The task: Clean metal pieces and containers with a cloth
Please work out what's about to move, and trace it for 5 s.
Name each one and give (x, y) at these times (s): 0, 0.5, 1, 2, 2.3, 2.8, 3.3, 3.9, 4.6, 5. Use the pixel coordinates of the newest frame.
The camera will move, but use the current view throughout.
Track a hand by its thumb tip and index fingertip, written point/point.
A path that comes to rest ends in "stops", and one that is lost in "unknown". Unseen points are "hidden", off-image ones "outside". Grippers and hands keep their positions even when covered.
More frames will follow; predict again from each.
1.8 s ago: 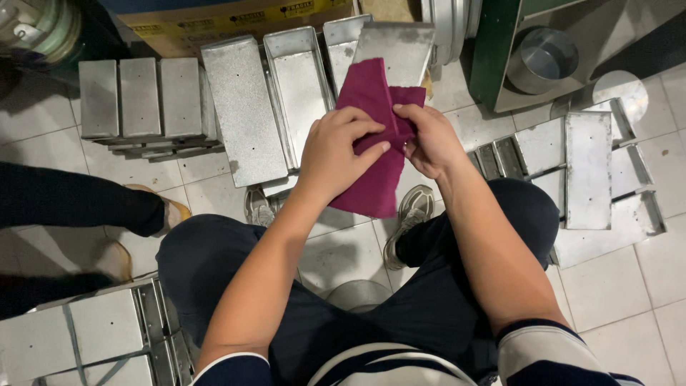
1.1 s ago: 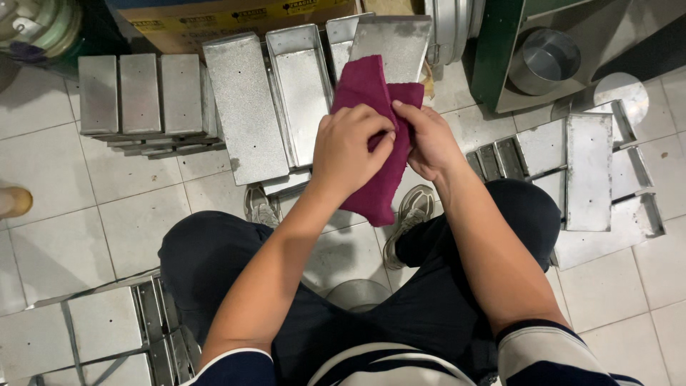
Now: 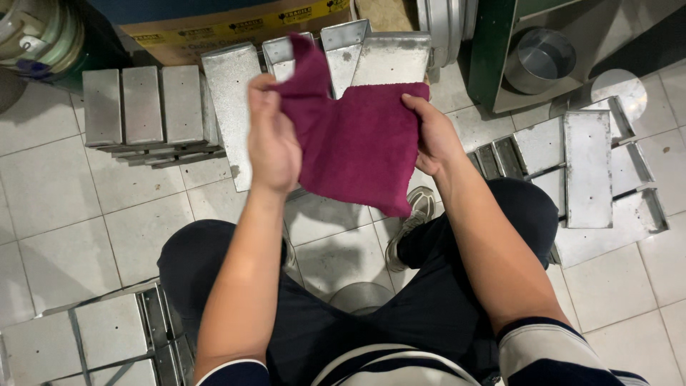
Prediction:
maroon cloth: (354, 137) (371, 142) (389, 132) (399, 129) (388, 142) (380, 169) (386, 126) (358, 123) (359, 123) (360, 131)
flat rectangular metal lid: (384, 113) (379, 115) (404, 96) (413, 86) (393, 87) (366, 129) (351, 106) (327, 116) (373, 146) (380, 155)
left hand: (279, 103)/(283, 93) (407, 186)/(399, 172) (355, 167)/(356, 145) (322, 155)/(323, 128) (368, 131)/(340, 110) (336, 115)/(342, 129) (330, 118)/(334, 124) (294, 120)/(303, 115) (347, 146)/(357, 137) (353, 157)/(360, 132)
right hand: (404, 105)/(397, 113) (404, 109)/(393, 114) (418, 96)/(408, 97) (437, 83)/(430, 87) (423, 89)/(411, 97) (401, 109)/(403, 116) (343, 161)/(344, 110) (338, 165)/(331, 129) (361, 141)/(345, 110) (364, 145)/(343, 122)

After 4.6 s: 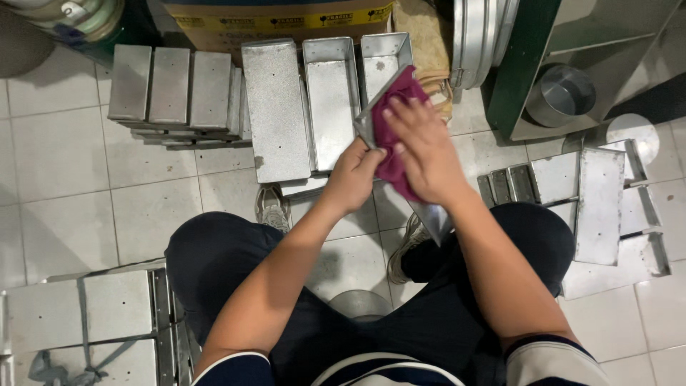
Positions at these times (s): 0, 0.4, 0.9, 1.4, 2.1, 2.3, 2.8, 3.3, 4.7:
maroon cloth: (399, 131) (400, 139) (406, 152) (433, 115) (380, 145) (410, 122) (401, 133) (392, 134) (425, 131)
flat rectangular metal lid: (405, 155) (412, 165) (386, 135) (406, 189) (374, 175) (387, 185) (380, 177) (373, 170) (376, 142)
left hand: (380, 152)/(390, 144) (386, 163)/(395, 140) (354, 123)/(345, 110) (403, 163)/(387, 125) (362, 124)/(389, 120) (385, 134)/(421, 141) (378, 124)/(409, 131) (382, 145)/(395, 133) (362, 115)/(356, 101)
right hand: (398, 149)/(387, 116) (402, 153)/(384, 128) (423, 131)/(407, 125) (449, 103)/(420, 91) (379, 182)/(369, 141) (403, 152)/(405, 107) (391, 162)/(386, 121) (375, 169)/(381, 128) (409, 143)/(398, 145)

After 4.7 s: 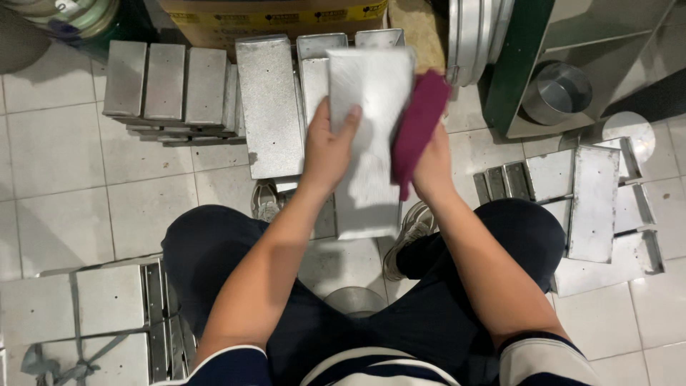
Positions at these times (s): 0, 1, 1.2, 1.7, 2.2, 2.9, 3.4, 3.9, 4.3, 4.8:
maroon cloth: (418, 129) (383, 129) (367, 133) (370, 136) (382, 136) (421, 117) (390, 126) (385, 120) (385, 134) (375, 140)
flat rectangular metal lid: (369, 139) (359, 104) (337, 83) (323, 81) (348, 93) (402, 118) (325, 86) (319, 75) (376, 95) (373, 103)
left hand: (354, 112)/(349, 98) (342, 117)/(378, 119) (324, 110)/(346, 108) (313, 107)/(350, 106) (347, 142)/(372, 138) (406, 149)/(400, 180) (320, 122)/(338, 119) (332, 131)/(360, 130) (350, 131)/(372, 142) (329, 110)/(369, 117)
right hand: (402, 141)/(391, 142) (369, 166)/(359, 133) (363, 171)/(349, 144) (365, 172)/(354, 142) (378, 164)/(369, 139) (421, 130)/(415, 111) (396, 139)/(392, 119) (386, 149)/(376, 134) (373, 163)/(375, 152) (370, 171)/(362, 158)

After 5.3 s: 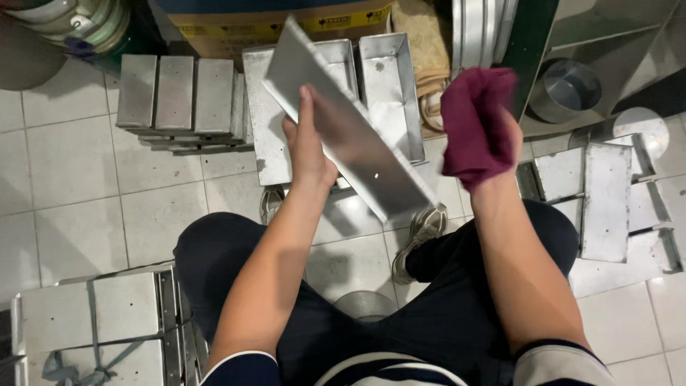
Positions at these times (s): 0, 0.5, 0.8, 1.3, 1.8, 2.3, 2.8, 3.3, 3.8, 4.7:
maroon cloth: (478, 127) (372, 164) (387, 156) (355, 184) (382, 149) (383, 160) (378, 161) (372, 154) (393, 149) (389, 134)
flat rectangular metal lid: (345, 127) (359, 186) (381, 202) (348, 166) (371, 162) (383, 158) (376, 140) (358, 122) (383, 154) (396, 179)
left hand: (304, 90)/(287, 114) (362, 143)/(374, 138) (372, 147)/(390, 150) (356, 142)/(383, 139) (341, 114)/(388, 107) (349, 119)/(387, 115) (340, 116)/(391, 109) (310, 116)/(361, 102) (358, 129)/(382, 121) (363, 133)/(395, 135)
right hand: (472, 106)/(473, 94) (367, 189)/(367, 142) (389, 163)/(385, 118) (345, 221)/(344, 168) (370, 171)/(370, 129) (367, 186)/(355, 146) (357, 185)/(375, 157) (362, 172)/(367, 128) (397, 140)/(413, 108) (377, 155)/(377, 115)

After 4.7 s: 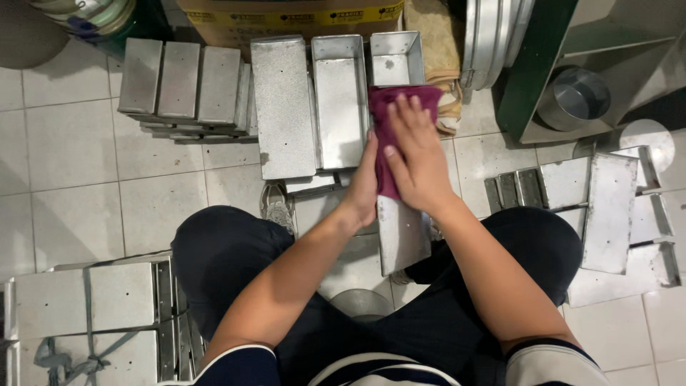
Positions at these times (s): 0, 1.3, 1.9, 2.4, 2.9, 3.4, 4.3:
maroon cloth: (401, 134) (407, 251) (386, 275) (378, 273) (373, 250) (367, 217) (352, 244)
flat rectangular metal lid: (404, 180) (384, 198) (367, 226) (359, 228) (357, 205) (350, 173) (345, 155)
left hand: (373, 132)/(404, 135) (345, 133)/(331, 101) (306, 192)/(307, 150) (302, 190)/(308, 149) (301, 192)/(309, 151) (301, 194)/(309, 155) (296, 195)/(310, 155)
right hand: (386, 155)/(389, 113) (412, 228)/(404, 226) (392, 254)/(385, 248) (387, 253)/(378, 252) (382, 229)/(375, 230) (377, 196)/(375, 192) (348, 255)/(351, 238)

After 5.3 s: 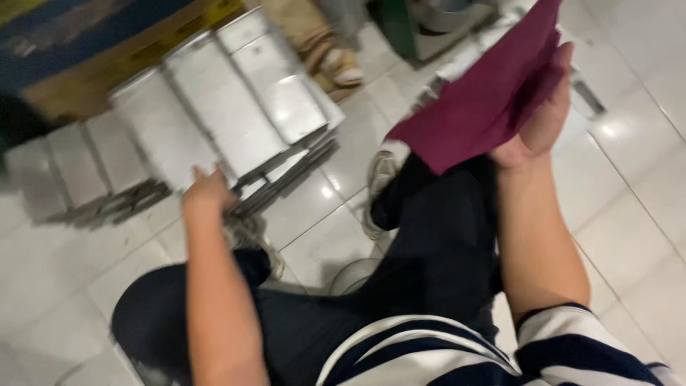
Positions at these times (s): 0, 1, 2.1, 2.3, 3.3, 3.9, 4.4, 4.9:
maroon cloth: (488, 102) (546, 112) (480, 62) (310, 36) (252, 31) (243, 44) (241, 84) (257, 160)
flat rectangular metal lid: hidden (521, 90) (476, 35) (276, 33) (287, 113) (287, 109) (221, 84) (217, 120)
left hand: (236, 204)/(216, 172) (248, 210)/(211, 174) (312, 124)/(260, 76) (236, 91)/(216, 32) (266, 115)/(258, 92) (257, 125)/(272, 105) (194, 110)/(199, 102) (191, 117)/(186, 96)
right hand: (572, 57)/(535, 43) (557, 99)/(567, 95) (503, 55)/(471, 46) (320, 98)/(324, 1) (259, 56)/(255, 3) (253, 70)/(232, 15) (245, 80)/(246, 54) (249, 187)/(239, 174)

